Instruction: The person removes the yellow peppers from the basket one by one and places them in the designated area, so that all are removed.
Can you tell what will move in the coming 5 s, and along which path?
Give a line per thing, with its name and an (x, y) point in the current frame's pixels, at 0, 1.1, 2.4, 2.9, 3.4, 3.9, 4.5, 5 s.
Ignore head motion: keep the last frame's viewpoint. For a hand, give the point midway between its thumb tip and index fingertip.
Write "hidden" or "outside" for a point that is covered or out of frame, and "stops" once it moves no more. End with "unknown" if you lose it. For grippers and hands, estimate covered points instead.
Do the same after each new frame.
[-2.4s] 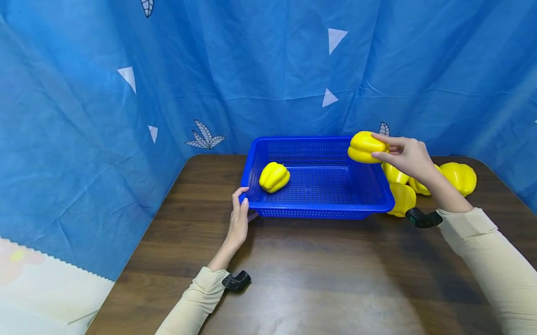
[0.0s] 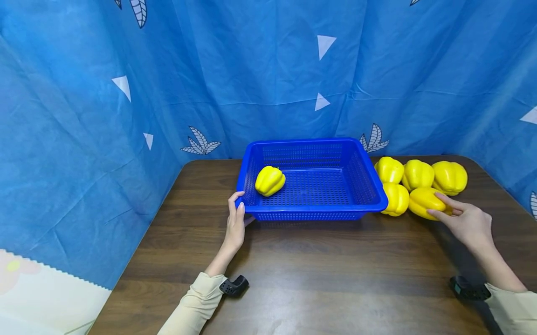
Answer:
right hand: (439, 202) (438, 205) (441, 191) (424, 167) (393, 150) (366, 143) (328, 145) (306, 149)

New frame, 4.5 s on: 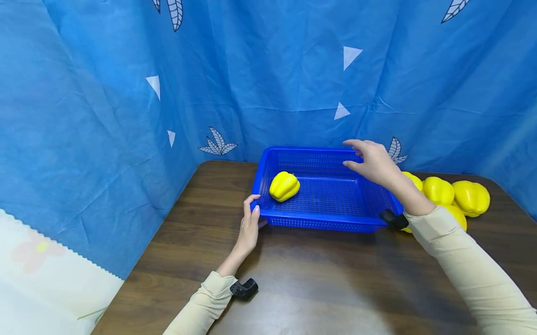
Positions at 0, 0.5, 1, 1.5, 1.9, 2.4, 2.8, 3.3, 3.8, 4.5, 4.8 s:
yellow bell pepper: (284, 186) (284, 186) (284, 186) (284, 186) (284, 186) (283, 187) (283, 187) (287, 189) (293, 187) (304, 174) (310, 174)
right hand: (346, 154) (323, 156) (308, 162) (297, 168) (287, 177) (277, 183) (273, 185) (280, 189) (288, 191) (299, 181) (307, 180)

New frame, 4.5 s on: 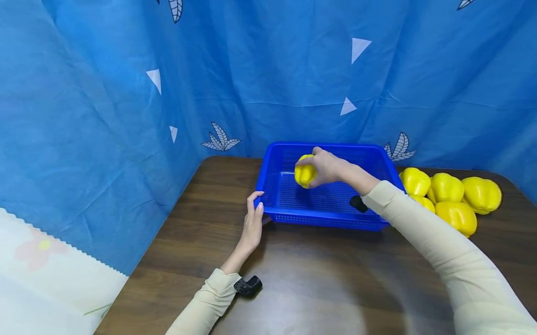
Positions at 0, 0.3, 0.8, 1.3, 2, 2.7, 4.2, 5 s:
yellow bell pepper: (308, 171) (315, 170) (331, 165) (352, 163) (386, 159) (424, 164) (510, 202) (504, 230)
right hand: (303, 178) (311, 177) (328, 171) (349, 169) (385, 165) (426, 169) (515, 203) (514, 234)

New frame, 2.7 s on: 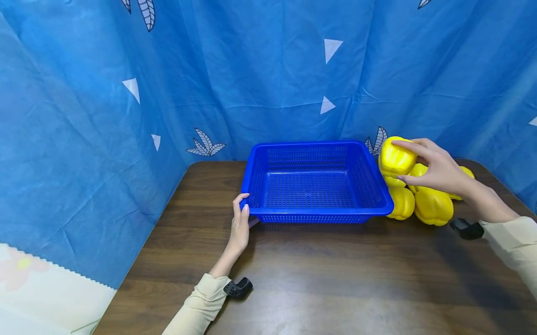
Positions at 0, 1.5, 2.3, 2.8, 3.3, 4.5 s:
yellow bell pepper: (398, 156) (480, 188) (478, 215) (477, 215) (476, 213) hidden
right hand: (401, 161) (486, 188) (487, 217) (480, 217) (483, 214) unknown

